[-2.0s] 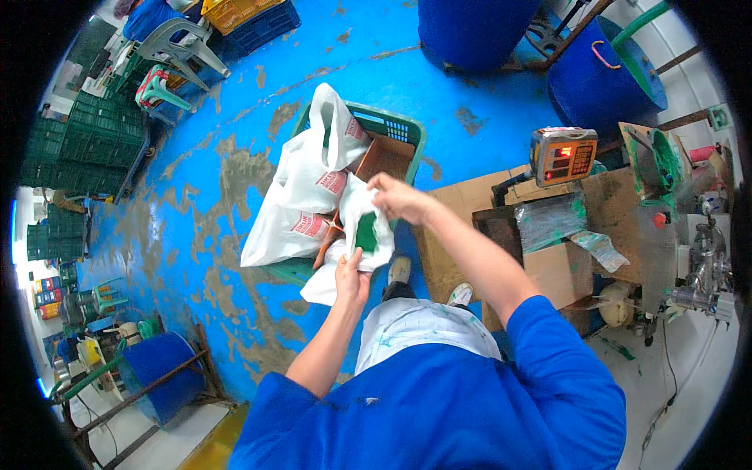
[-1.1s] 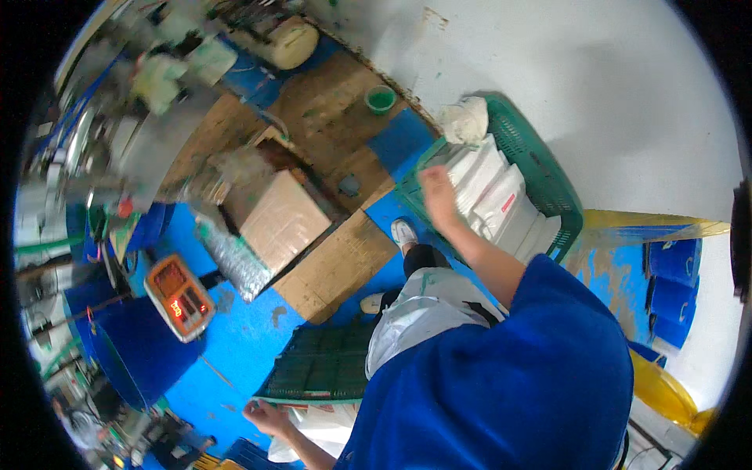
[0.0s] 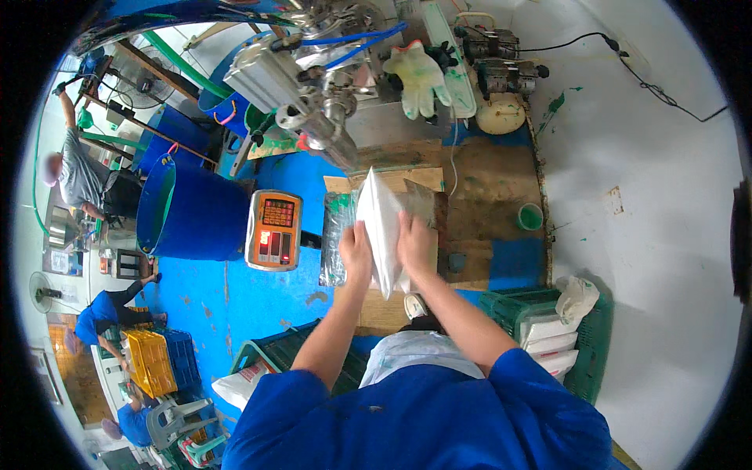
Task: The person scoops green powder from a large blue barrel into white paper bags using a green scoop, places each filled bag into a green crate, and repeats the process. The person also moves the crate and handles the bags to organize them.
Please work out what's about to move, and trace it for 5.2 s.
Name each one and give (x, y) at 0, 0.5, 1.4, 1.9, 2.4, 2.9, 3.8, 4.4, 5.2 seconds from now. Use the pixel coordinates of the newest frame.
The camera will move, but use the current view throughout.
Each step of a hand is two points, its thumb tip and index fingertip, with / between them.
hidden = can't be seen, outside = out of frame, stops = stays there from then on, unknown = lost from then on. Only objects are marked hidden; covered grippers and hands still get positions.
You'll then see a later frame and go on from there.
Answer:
white bag with red print: (382, 230) (392, 202) (391, 208) stops
off-white cloth rag: (576, 298) (576, 298) (576, 298) (576, 298) (582, 260) (558, 239) (604, 288) (586, 301) (586, 301)
left hand: (360, 222)/(364, 232) (356, 183)/(348, 180) (397, 258)/(408, 247) (481, 268)/(485, 259) (516, 277)/(517, 267) (533, 297)/(555, 279) (473, 315)/(476, 302) (393, 348)/(379, 328) (276, 169)/(261, 153)
right hand: (401, 214)/(404, 228) (431, 183)/(436, 193) (446, 137)/(451, 136) (557, 212)/(575, 207) (594, 268)/(596, 265) (567, 241)/(547, 262) (584, 297)/(596, 292) (533, 279)/(524, 271) (435, 233)/(413, 244)

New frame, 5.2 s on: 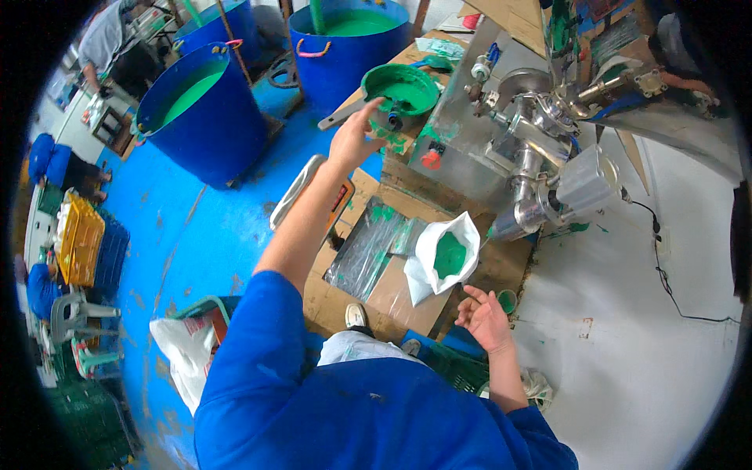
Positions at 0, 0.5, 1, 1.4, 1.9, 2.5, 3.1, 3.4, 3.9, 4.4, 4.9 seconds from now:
white bag with red print: (445, 255) (445, 255) (445, 255) (445, 255) (445, 255) (445, 255) (445, 255) (452, 255) (362, 356) (205, 374) (211, 355)
black-handled ladle coated in green: (396, 113) (384, 84) (442, 235) (443, 250) (427, 253) (380, 155) (389, 107) stops
left hand: (378, 141)/(376, 115) (374, 73)/(366, 71) (431, 238)/(426, 230) (449, 258)/(439, 254) (390, 251)/(385, 255) (319, 141)/(316, 150) (397, 256)/(394, 260) (427, 270)/(425, 269) (331, 337)/(334, 333) (214, 394)/(211, 382) (205, 378)/(200, 381)
right hand: (494, 293)/(467, 291) (483, 311)/(462, 308) (501, 319)/(482, 315) (508, 341)/(491, 337) unknown

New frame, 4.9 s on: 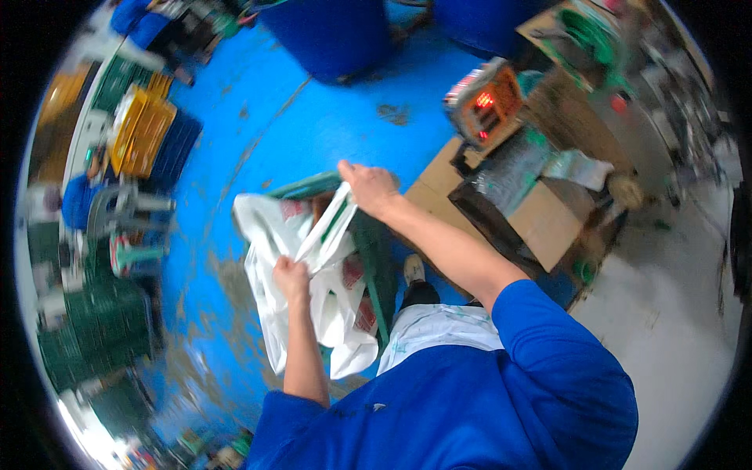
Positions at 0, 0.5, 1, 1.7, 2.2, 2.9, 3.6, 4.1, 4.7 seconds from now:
white bag with red print: hidden hidden (548, 367) (582, 187) (584, 172) (595, 184) (595, 184) hidden hidden
green plastic crate with dividers: (323, 264) (323, 264) (323, 264) (323, 264) (323, 264) (323, 264) (323, 264) (323, 264) (342, 287)
left hand: (300, 264)/(292, 267) (520, 210)/(532, 188) (577, 292)/(582, 285) (592, 160)/(582, 168) (593, 143)/(593, 132) (584, 206)/(590, 195) (505, 283)/(501, 266) (383, 298)/(400, 290) (389, 312)/(400, 299)
right hand: (355, 185)/(351, 176) (584, 296)/(583, 297) (559, 376)/(554, 373) (616, 191)/(603, 195) (611, 181)/(605, 189) (626, 185)/(609, 181) (500, 248)/(485, 254) (351, 194)/(349, 181) (305, 217)/(310, 212)

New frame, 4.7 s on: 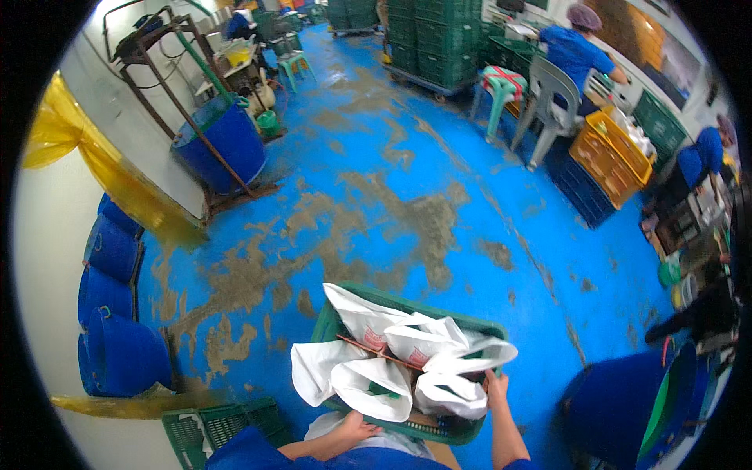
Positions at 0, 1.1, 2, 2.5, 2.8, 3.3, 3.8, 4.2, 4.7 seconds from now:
green plastic crate with dividers: (405, 364) (354, 107) (359, 44) (370, 32) (378, 28) (386, 22) (393, 17) stops
left hand: (364, 403)/(370, 410) (333, 126)/(326, 129) (336, 51)/(334, 50) (347, 37)/(346, 36) (356, 30)/(355, 29) (365, 24)/(364, 23) (368, 17)/(365, 17) (362, 18)/(358, 16) outside
right hand: (486, 368)/(487, 376) (380, 121)/(383, 128) (375, 49)/(380, 50) (378, 37)/(381, 38) (382, 32)/(386, 33) (387, 28)/(391, 29) (390, 19)/(395, 23) (443, 11)/(449, 11) (442, 16)/(446, 15)

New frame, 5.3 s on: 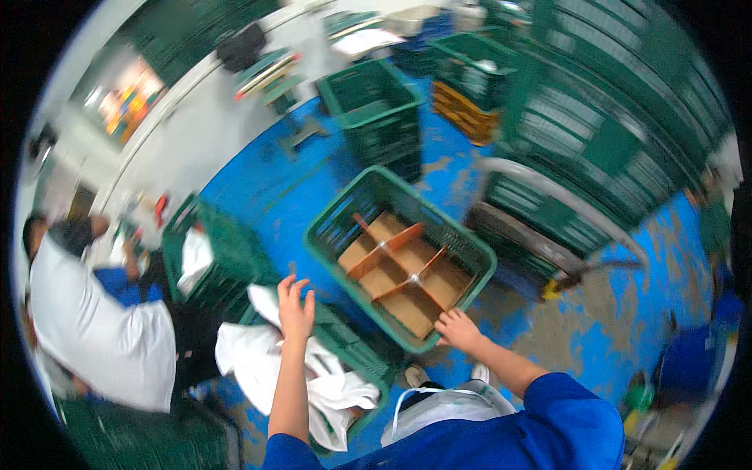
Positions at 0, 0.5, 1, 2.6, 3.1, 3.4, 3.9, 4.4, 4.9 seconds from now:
green plastic crate with dividers: (399, 258) (545, 339) (665, 310) (705, 168) (703, 153) stops
left hand: (310, 294)/(304, 282) (512, 330)/(499, 324) (652, 291)/(642, 286) (709, 168)/(705, 169) (711, 161)/(708, 163) (711, 159)/(709, 157) (717, 125)/(716, 121) unknown
right hand: (440, 343)/(440, 326) (631, 379)/(641, 370) (658, 365)/(662, 368) (720, 189)/(721, 189) (718, 167)/(718, 167) (721, 172)/(719, 170) (727, 177)/(726, 178) (727, 178)/(726, 180) (725, 169)/(724, 171)

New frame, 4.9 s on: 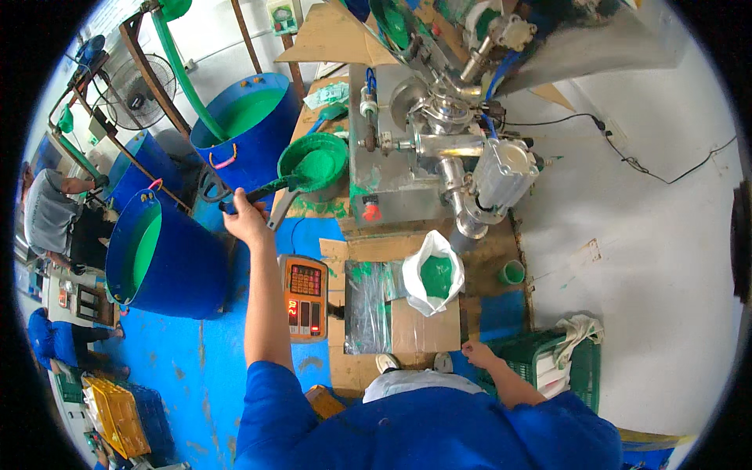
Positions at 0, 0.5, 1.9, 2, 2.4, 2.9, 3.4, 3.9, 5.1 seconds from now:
white bag with red print: (434, 275) (434, 275) (434, 275) (434, 275) (442, 282) (451, 330) outside outside hidden
black-handled ladle coated in green: (270, 189) (425, 286) (285, 189) (297, 181) (332, 187) (332, 187) (332, 187) hidden hidden
left hand: (239, 188)/(242, 194) (426, 285)/(416, 292) (269, 208)/(266, 212) (295, 198)/(287, 195) (433, 314)/(427, 307) (428, 345)/(427, 345) outside outside (438, 396)/(434, 394)
right hand: (462, 350)/(464, 350) (496, 345)/(497, 342) (495, 303)/(493, 305) (488, 278)/(486, 281) (442, 241)/(444, 246) (474, 292)/(477, 287) outside outside (544, 375)/(552, 374)

